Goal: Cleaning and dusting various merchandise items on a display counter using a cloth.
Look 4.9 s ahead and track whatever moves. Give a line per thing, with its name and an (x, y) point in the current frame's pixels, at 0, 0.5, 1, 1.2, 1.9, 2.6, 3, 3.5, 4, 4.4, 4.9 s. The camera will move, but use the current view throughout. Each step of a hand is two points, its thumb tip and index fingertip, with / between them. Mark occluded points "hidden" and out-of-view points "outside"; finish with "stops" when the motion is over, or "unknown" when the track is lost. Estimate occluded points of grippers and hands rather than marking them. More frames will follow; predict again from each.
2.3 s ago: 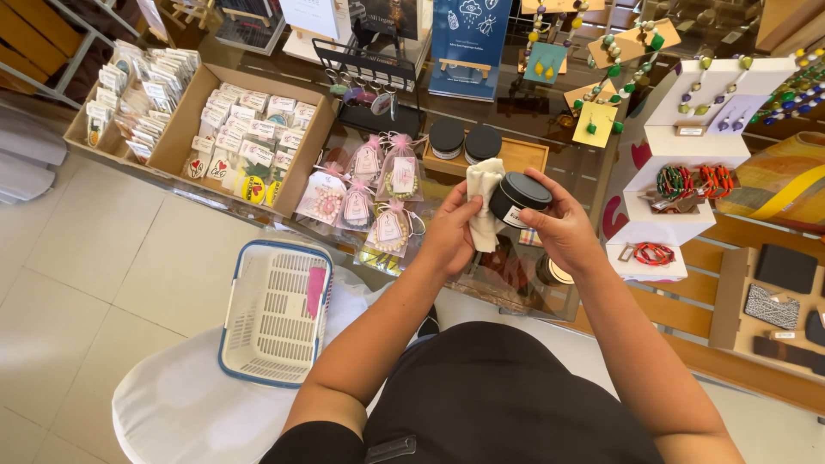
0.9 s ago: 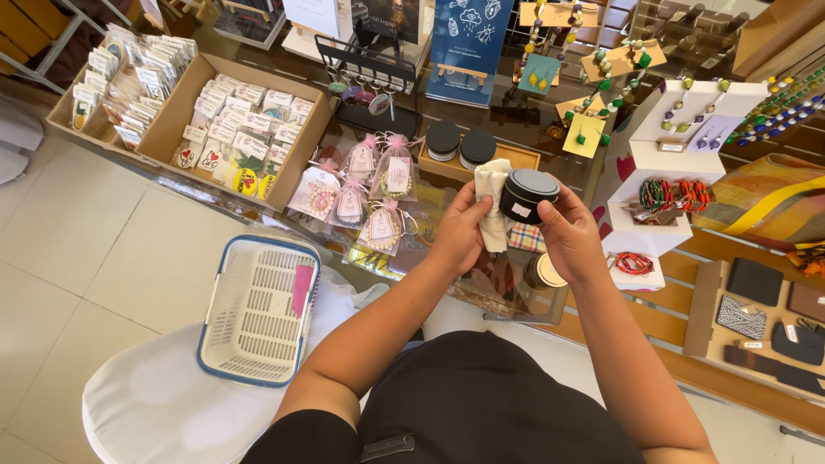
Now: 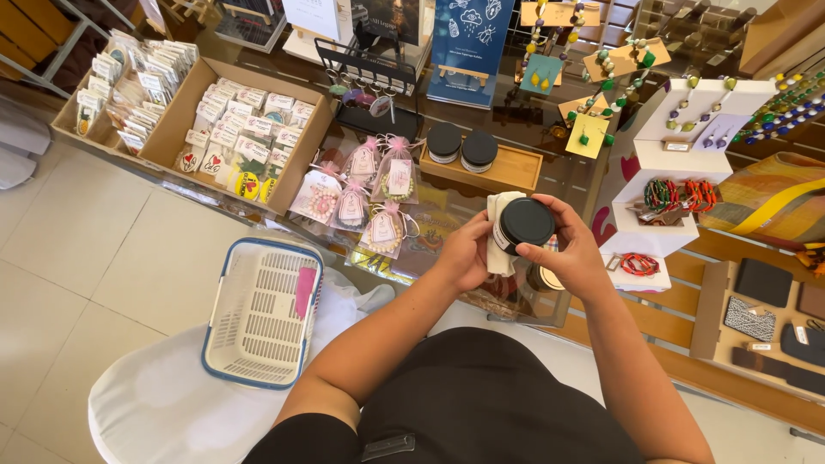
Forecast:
black-lidded jar: (523, 226) (510, 232) (478, 237) (467, 222) (464, 233) (515, 191) (525, 164) (515, 150) stops
white cleaning cloth: (499, 229) (484, 232) (457, 222) (439, 216) (448, 212) (478, 224) stops
left hand: (495, 222)/(502, 207) (482, 231)/(483, 216) (459, 221)/(462, 206) (445, 218)/(448, 202) (450, 217)/(456, 202) (476, 230)/(484, 214) (482, 195)/(497, 171) (483, 191)/(493, 167) (476, 202)/(487, 186) (471, 240)/(478, 218) (466, 239)/(484, 230)
right hand: (516, 256)/(538, 198) (487, 251)/(516, 199) (468, 267)/(484, 209) (462, 254)/(487, 199) (449, 259)/(469, 207) (500, 217)/(521, 168) (513, 186)/(531, 144) (507, 172)/(520, 130) (506, 175)/(526, 134) (533, 178)/(562, 149) (536, 263)/(565, 228)

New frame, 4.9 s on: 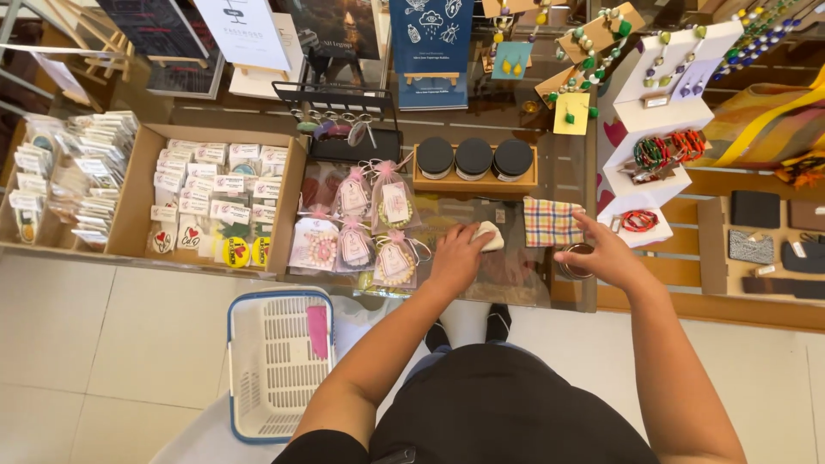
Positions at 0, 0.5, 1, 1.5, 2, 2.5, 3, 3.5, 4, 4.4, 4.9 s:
white cleaning cloth: (489, 236) (494, 243) (595, 238) (605, 229) (599, 227) (540, 217) (531, 216) (571, 215) (561, 213) (587, 221) (557, 224)
gold-lidded candle jar: (576, 260) (570, 260) (583, 242) (590, 235) (576, 228) (559, 209) (559, 211) (566, 208) (572, 212) (566, 219) (561, 218)
left hand: (478, 250)/(493, 236) (481, 250)/(496, 241) (562, 244)/(589, 229) (567, 231)/(594, 224) (557, 234)/(586, 217) (529, 222)/(532, 198) (520, 215)/(517, 189) (549, 220)/(560, 197) (541, 218)/(543, 193) (553, 220)/(563, 203) (534, 222)/(540, 202)
right hand: (557, 261)/(574, 217) (560, 284)/(572, 236) (551, 263)/(562, 210) (555, 257)/(563, 203) (581, 204)/(559, 189) (549, 201)/(558, 189) (557, 202)/(552, 180) (572, 184)/(554, 175) (592, 193)/(555, 183) (580, 200)/(546, 188) (578, 199)/(544, 187)

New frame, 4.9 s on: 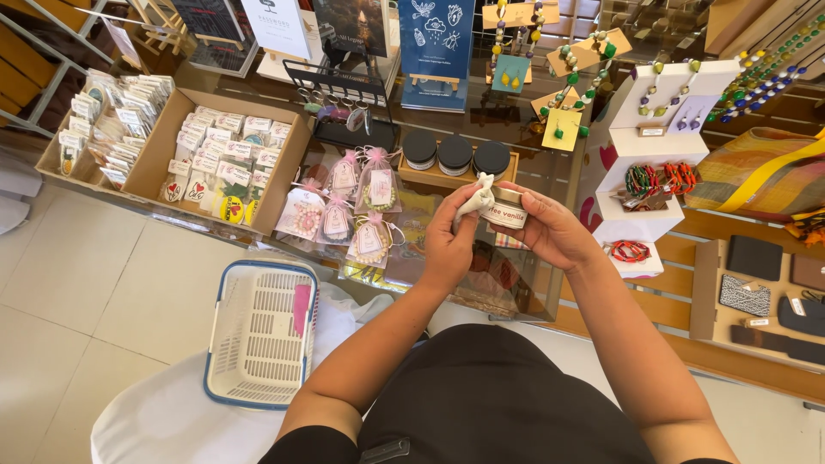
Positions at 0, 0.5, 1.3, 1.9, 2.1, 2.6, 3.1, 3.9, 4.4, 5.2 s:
white cleaning cloth: (476, 200) (481, 201) (501, 211) (492, 220) (471, 198) (469, 194) (464, 223) (454, 237) (465, 244) (542, 271)
gold-lidded candle jar: (505, 209) (509, 205) (504, 226) (511, 198) (506, 197) (505, 194) (485, 205) (467, 237) (480, 249) (567, 229)
left hand: (474, 206)/(482, 189) (477, 208)/(486, 191) (484, 220)/(501, 205) (475, 227)/(500, 220) (464, 204)/(474, 187) (462, 202)/(468, 187) (454, 211)/(459, 193) (447, 231)/(447, 220) (461, 237)/(462, 227) (539, 269)/(552, 269)
right hand: (527, 195)/(502, 183) (525, 190)/(504, 178) (516, 208)/(500, 190) (518, 200)/(512, 182) (519, 194)/(509, 187) (514, 193)/(506, 198) (492, 207)/(490, 190) (469, 246)/(474, 217) (484, 259)/(484, 225) (571, 228)/(570, 212)

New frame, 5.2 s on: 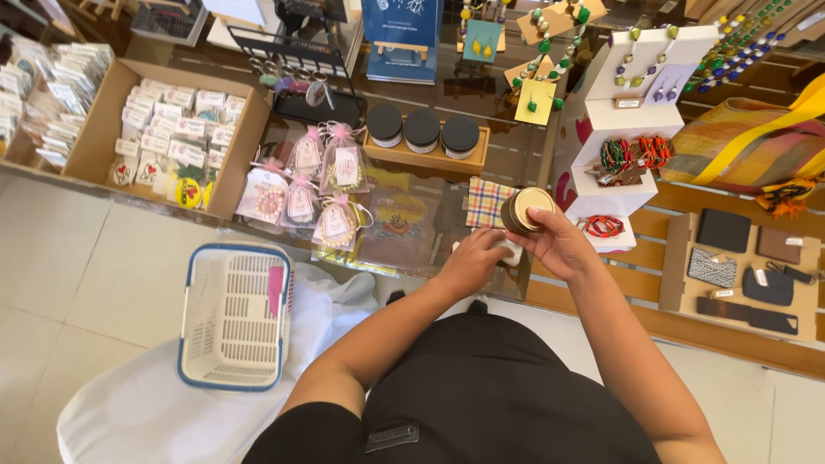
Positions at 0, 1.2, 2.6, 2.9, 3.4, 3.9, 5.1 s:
white cleaning cloth: (505, 251) (479, 246) stops
gold-lidded candle jar: (527, 211) (397, 202) (382, 203) stops
wooden tray: (425, 143) (425, 143) (425, 143) (425, 143) (425, 143) (426, 138) (424, 162)
left hand: (500, 251)/(513, 251) (374, 218)/(378, 195) (379, 206)/(391, 191) (426, 213)/(436, 206) (359, 136)/(356, 130) (360, 122)/(365, 133) (406, 173)/(408, 168)
right hand: (531, 210)/(532, 193) (402, 197)/(415, 192) (452, 198)/(456, 188) (490, 212)/(493, 200) (491, 164)/(498, 154) (482, 143)/(493, 143) (482, 207)/(482, 198)

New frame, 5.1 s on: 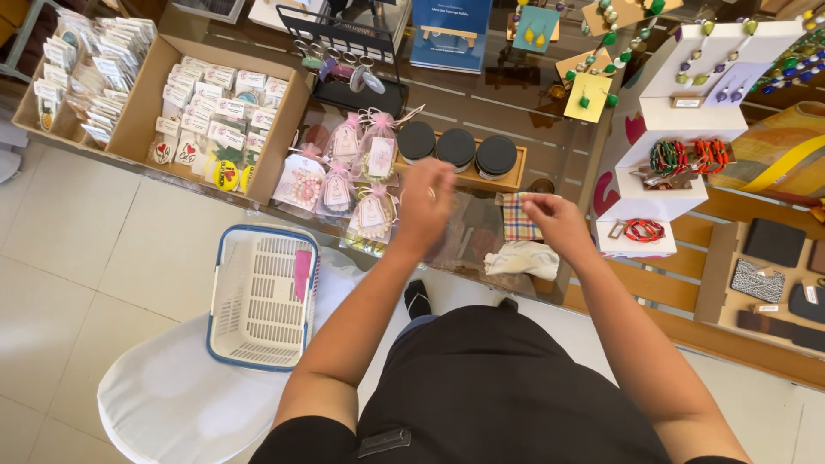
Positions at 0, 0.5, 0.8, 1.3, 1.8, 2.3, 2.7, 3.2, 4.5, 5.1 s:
white cleaning cloth: (522, 260) (519, 275) (504, 258) (476, 228) stops
plaid fabric pouch: (521, 217) (546, 216) (539, 218) (540, 217) (526, 224) (555, 205) (560, 157) (552, 154) (557, 216) (560, 160)
left hand: (452, 174)/(454, 169) (538, 239)/(551, 224) (530, 234)/(538, 225) (537, 242)/(537, 230) (535, 270)/(534, 237) (569, 247)/(562, 214) (568, 190)/(565, 160) (563, 187)/(561, 159) (560, 251)/(562, 226) (570, 193)/(569, 170)
right hand: (523, 209)/(524, 200) (530, 290)/(527, 269) (502, 282)/(506, 278) (558, 267)/(542, 263) (542, 240)/(528, 226) (574, 217)/(559, 205) (578, 166)/(562, 154) (567, 164)/(555, 152) (574, 237)/(576, 219) (580, 177)/(577, 160)

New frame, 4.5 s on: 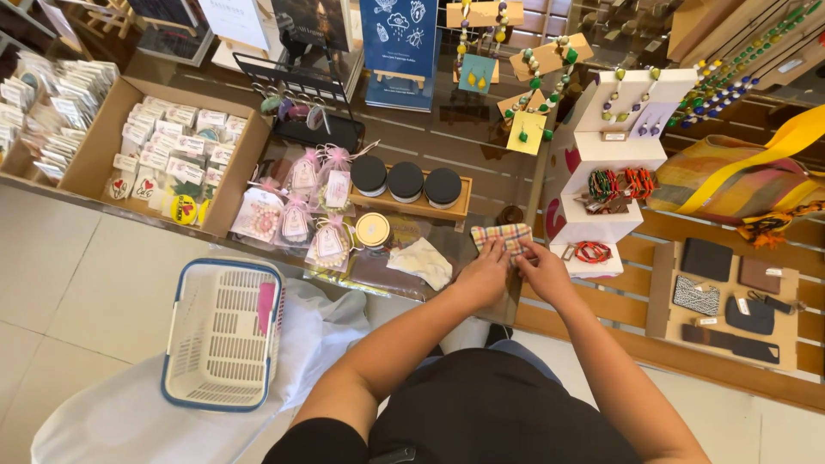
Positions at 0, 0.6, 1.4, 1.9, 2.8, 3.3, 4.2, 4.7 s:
plaid fabric pouch: (501, 241) (502, 189) (491, 165) (473, 147) (480, 101) (472, 134) (476, 96) (469, 110)
left hand: (505, 273)/(506, 250) (512, 219)/(511, 198) (506, 183)/(500, 167) (463, 130)/(468, 135) (478, 117)/(470, 107) (455, 145)/(452, 143) (470, 113)/(472, 102) (459, 124)/(459, 121)
right hand: (518, 260)/(520, 244) (521, 204)/(519, 189) (507, 181)/(501, 167) (486, 153)/(486, 139) (482, 114)/(485, 97) (479, 149)/(470, 140) (480, 108)/(480, 95) (474, 125)/(468, 112)

